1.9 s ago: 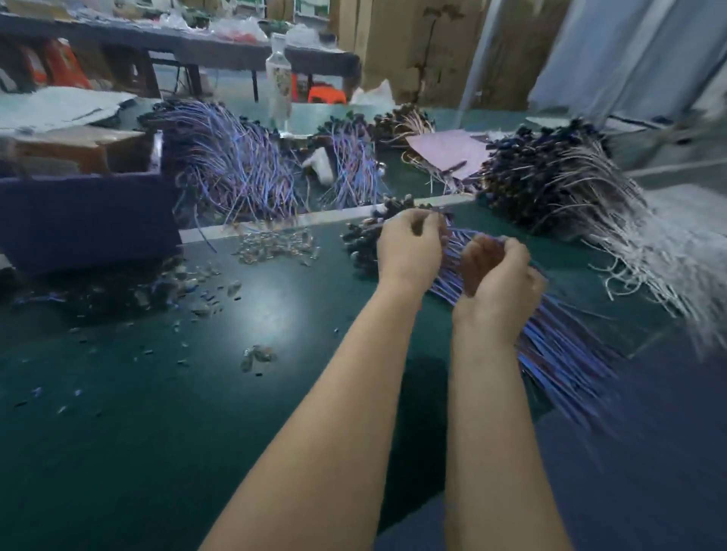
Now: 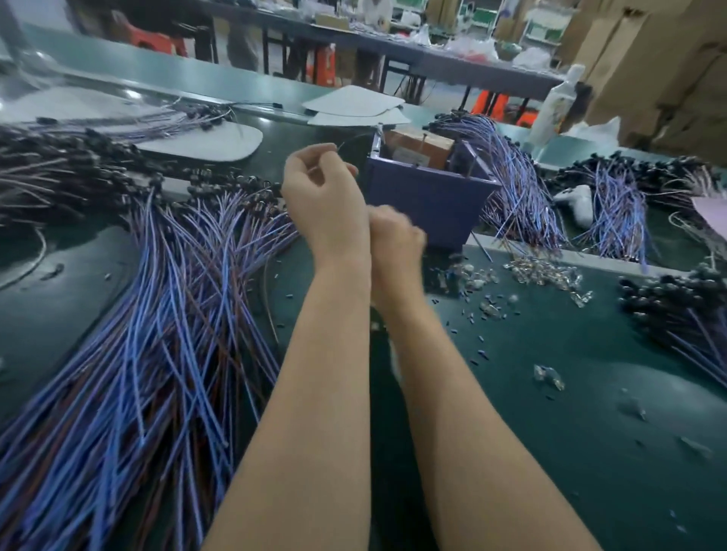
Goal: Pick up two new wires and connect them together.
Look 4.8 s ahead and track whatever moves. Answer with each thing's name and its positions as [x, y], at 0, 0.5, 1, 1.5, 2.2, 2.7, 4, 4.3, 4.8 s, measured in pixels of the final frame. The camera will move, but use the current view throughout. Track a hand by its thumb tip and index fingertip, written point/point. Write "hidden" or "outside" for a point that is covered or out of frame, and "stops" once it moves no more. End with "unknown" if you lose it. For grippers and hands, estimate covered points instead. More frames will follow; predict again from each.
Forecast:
blue and brown wire pair with black socket: [341, 153] [429, 234] [480, 257] [538, 271] [524, 281] [467, 265] [451, 289] stops
left hand: [327, 162]/[338, 153] [457, 225]/[481, 231] [447, 243]/[472, 247] [422, 235]/[452, 240] [473, 246]/[482, 248] [441, 236]/[453, 244] [438, 239]/[439, 228] stops
right hand: [352, 220]/[346, 220] [552, 272]/[545, 266] [524, 262]/[521, 264] [524, 261]/[521, 265] [491, 261]/[483, 260] [472, 268]/[459, 264] [468, 273]/[463, 247] [465, 275]/[460, 249] [465, 274]/[459, 250]

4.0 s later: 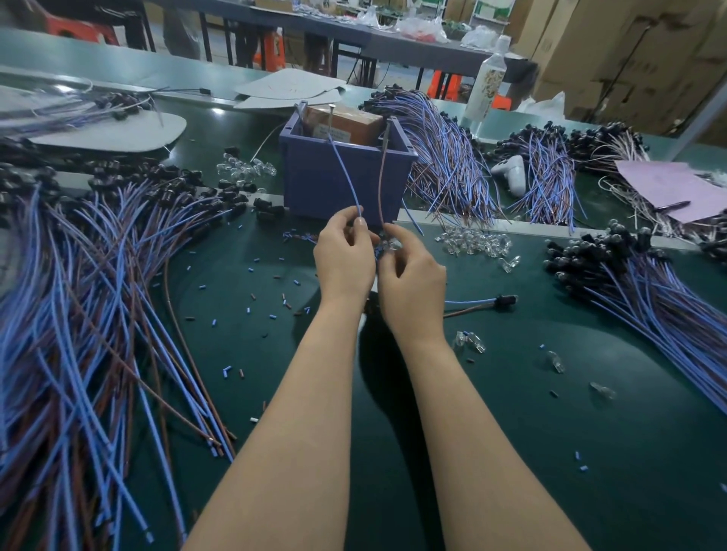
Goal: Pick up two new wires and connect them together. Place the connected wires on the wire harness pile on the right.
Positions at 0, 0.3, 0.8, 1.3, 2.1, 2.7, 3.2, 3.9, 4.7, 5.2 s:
blue and brown wire pair with black socket: [376, 267] [376, 267] [376, 267] [376, 266] [691, 217] outside hidden hidden hidden hidden
blue and brown wire pair with black socket: hidden hidden hidden hidden hidden hidden hidden hidden [189, 199] [310, 212]
left hand: [358, 216]/[360, 206] [356, 218]/[360, 208] [357, 220]/[362, 208] [359, 218]/[362, 206] [623, 197]/[620, 226] [681, 317]/[660, 310] [594, 216]/[596, 233] [111, 168]/[124, 158] [147, 174]/[156, 160] [395, 164]/[393, 222]
right hand: [388, 249]/[383, 222] [385, 250]/[380, 225] [385, 250]/[380, 227] [384, 253]/[378, 225] outside/[707, 210] [724, 351]/[710, 341] [628, 278]/[635, 261] [181, 242]/[175, 244] [200, 223]/[193, 219] [450, 176]/[444, 180]

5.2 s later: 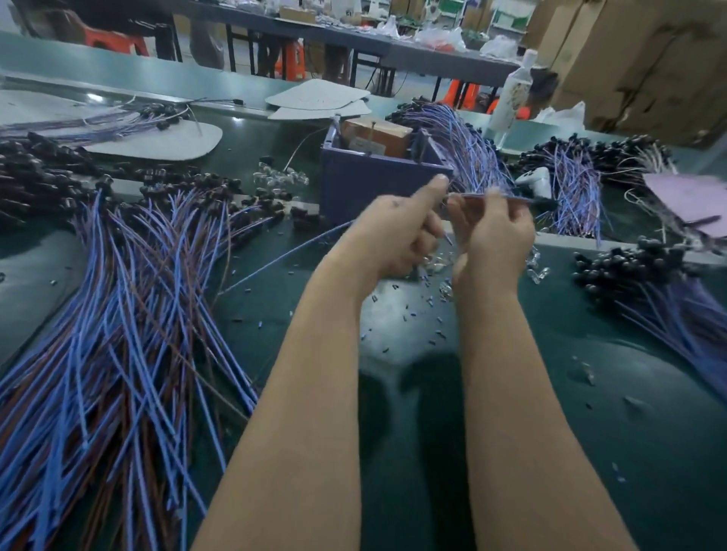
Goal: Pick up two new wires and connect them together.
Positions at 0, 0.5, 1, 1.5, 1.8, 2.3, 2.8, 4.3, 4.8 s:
blue and brown wire pair with black socket: [352, 223] [460, 237] [473, 252] [498, 250] [470, 254] [424, 252] [426, 276] [408, 281] [407, 282]
small clear bulb: hidden hidden hidden hidden hidden [574, 307] [567, 310] [551, 317] [552, 317]
left hand: [437, 179]/[435, 233] [408, 224]/[422, 230] [382, 228]/[405, 232] [413, 223]/[394, 206] [417, 230]/[429, 237] [414, 237]/[424, 237] [409, 233]/[417, 235] [389, 228]/[399, 228] [392, 228]/[402, 229]
right hand: [487, 190]/[482, 194] [553, 256]/[543, 263] [482, 245]/[471, 249] [489, 241]/[478, 241] [453, 242]/[437, 264] [427, 253]/[417, 252] [441, 247]/[434, 248] [417, 260]/[414, 240] [419, 259]/[412, 239]

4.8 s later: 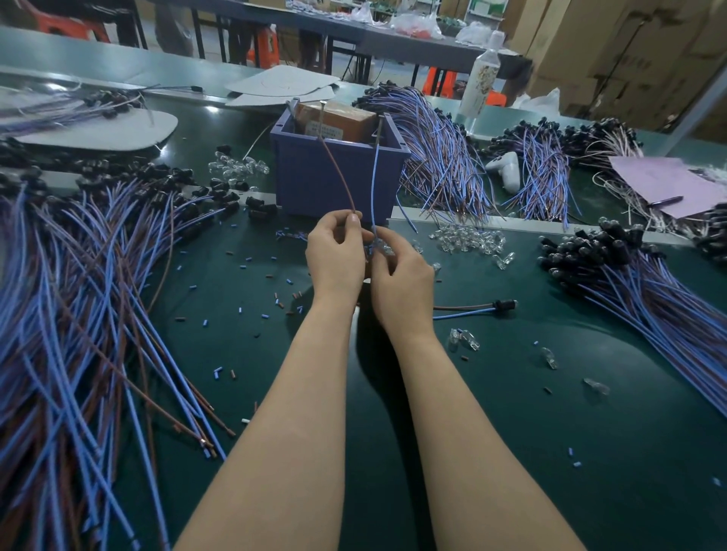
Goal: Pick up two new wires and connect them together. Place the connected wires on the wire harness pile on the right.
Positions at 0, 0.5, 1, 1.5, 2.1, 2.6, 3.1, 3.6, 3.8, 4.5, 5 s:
blue and brown wire pair with black socket: [368, 273] [369, 274] [372, 271] [373, 272] [376, 275] [379, 275] [378, 275] [376, 275] [375, 275] [373, 272] [347, 300]
left hand: [351, 217]/[361, 217] [353, 216]/[364, 216] [353, 216]/[364, 215] [353, 216]/[363, 216] [354, 217]/[364, 217] [357, 217]/[365, 218] [355, 217]/[363, 220] [355, 216]/[363, 216] [357, 215]/[365, 216] [366, 205]/[380, 210] [303, 192]/[281, 166]
right hand: [379, 248]/[373, 228] [379, 248]/[373, 226] [387, 245]/[378, 230] [386, 246]/[382, 234] [398, 243]/[395, 231] [402, 244]/[398, 231] [398, 244]/[393, 232] [393, 247]/[385, 230] [392, 247]/[383, 231] [385, 249]/[374, 232] [409, 289]/[403, 272]

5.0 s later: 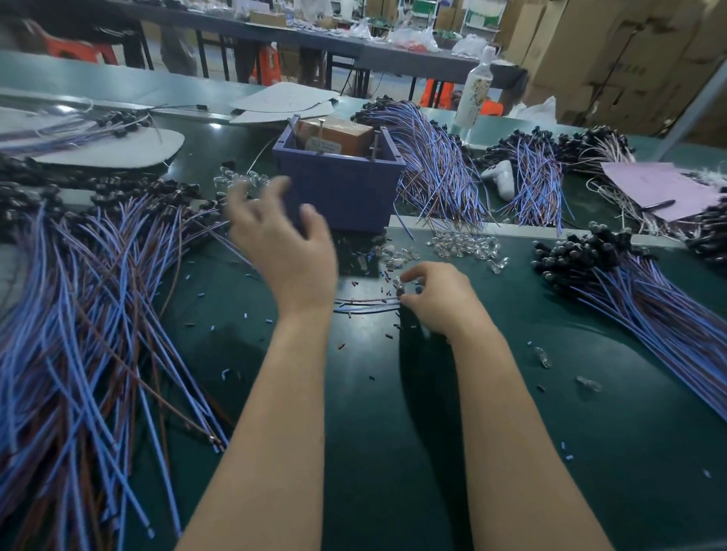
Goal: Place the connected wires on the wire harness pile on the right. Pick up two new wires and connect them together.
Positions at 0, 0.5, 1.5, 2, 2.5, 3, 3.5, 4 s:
blue and brown wire pair with black socket: [346, 306] [284, 302] [272, 300] [238, 313] [252, 310] [256, 287] [258, 281] [257, 289]
small clear bulb: hidden hidden [419, 243] [434, 244] hidden hidden hidden hidden
small clear bulb: hidden hidden hidden hidden [394, 272] [384, 254] [388, 256] [400, 263]
left hand: [303, 203]/[282, 180] [411, 280]/[406, 272] [410, 249]/[406, 260] [341, 211]/[345, 223] [370, 245]/[372, 232] [371, 268]/[378, 256] [377, 269]/[387, 261] [395, 271]/[392, 268]
right hand: [406, 294]/[400, 277] [424, 275]/[416, 265] [423, 230]/[417, 252] [429, 245]/[425, 245] [395, 273]/[389, 272] [389, 262]/[383, 246] [394, 254]/[388, 253] [401, 260]/[396, 258]

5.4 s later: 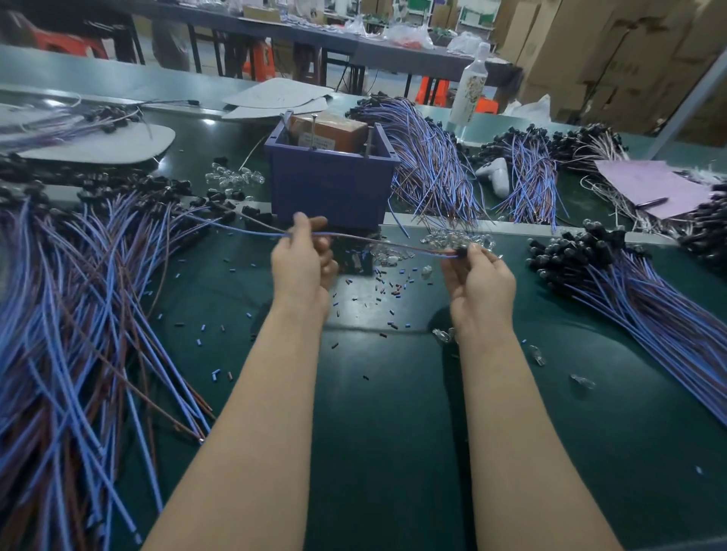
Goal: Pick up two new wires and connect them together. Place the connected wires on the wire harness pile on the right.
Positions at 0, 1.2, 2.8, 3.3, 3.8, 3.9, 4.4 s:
blue and brown wire pair with black socket: [335, 235] [367, 269] [359, 268] [562, 117] [680, 301] [677, 326] [667, 335]
small clear bulb: [474, 250] [500, 298] [497, 301] hidden hidden hidden hidden
left hand: [301, 216]/[324, 225] [328, 217]/[338, 222] [335, 218]/[327, 191] [562, 94]/[580, 108] [658, 260]/[634, 271] [629, 303]/[607, 316] [588, 302]/[592, 318]
right hand: [471, 247]/[473, 246] [402, 242]/[400, 232] [372, 244]/[369, 219] [482, 212]/[481, 242] [689, 303]/[684, 302] [681, 325]/[680, 324] [631, 316]/[620, 306]

